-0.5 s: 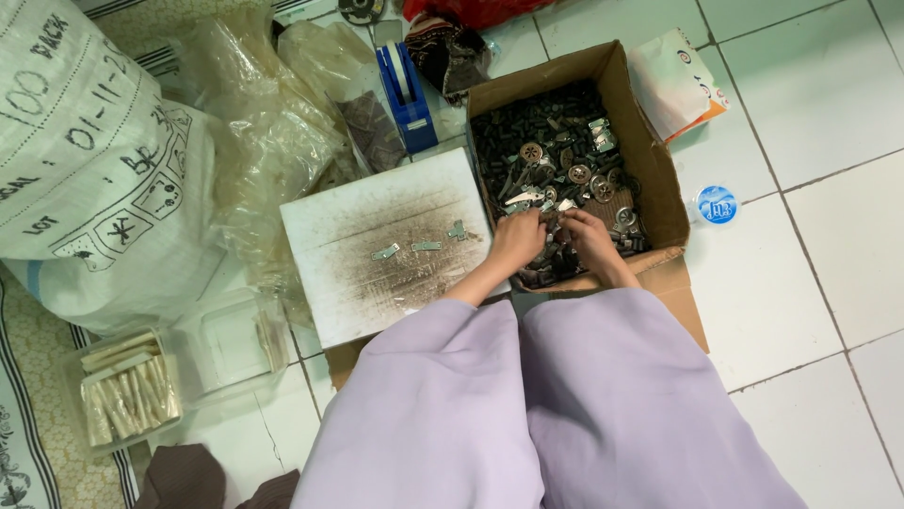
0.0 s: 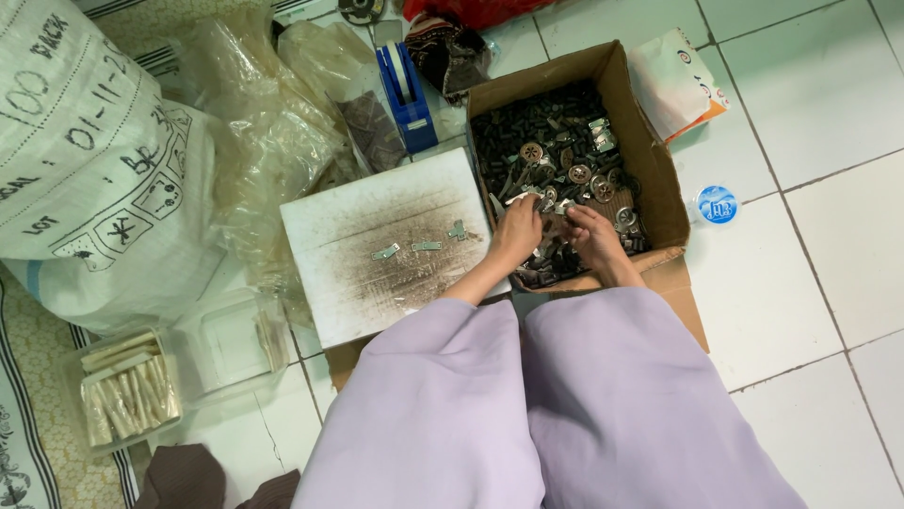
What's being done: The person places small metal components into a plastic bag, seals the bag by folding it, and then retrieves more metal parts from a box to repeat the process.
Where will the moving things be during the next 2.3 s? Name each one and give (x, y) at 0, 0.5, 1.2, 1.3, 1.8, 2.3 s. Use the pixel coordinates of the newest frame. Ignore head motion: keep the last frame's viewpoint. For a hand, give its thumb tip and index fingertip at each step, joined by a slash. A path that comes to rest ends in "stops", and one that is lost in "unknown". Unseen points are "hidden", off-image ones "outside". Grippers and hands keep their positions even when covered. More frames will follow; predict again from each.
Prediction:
small silver metal clip: (545, 205) (547, 212) (544, 210) (544, 209) (517, 199) (499, 194)
small silver metal clip: (564, 206) (562, 208) hidden hidden hidden (515, 199)
left hand: (537, 213)/(539, 200) (551, 219)/(546, 219) (543, 217)/(548, 202) (542, 215)/(548, 202) (524, 206)/(522, 191) (507, 198)/(502, 184)
right hand: (567, 210)/(568, 206) (553, 215)/(553, 209) (555, 210)/(552, 199) (549, 208)/(549, 199) (531, 197)/(530, 187) (528, 201)/(524, 193)

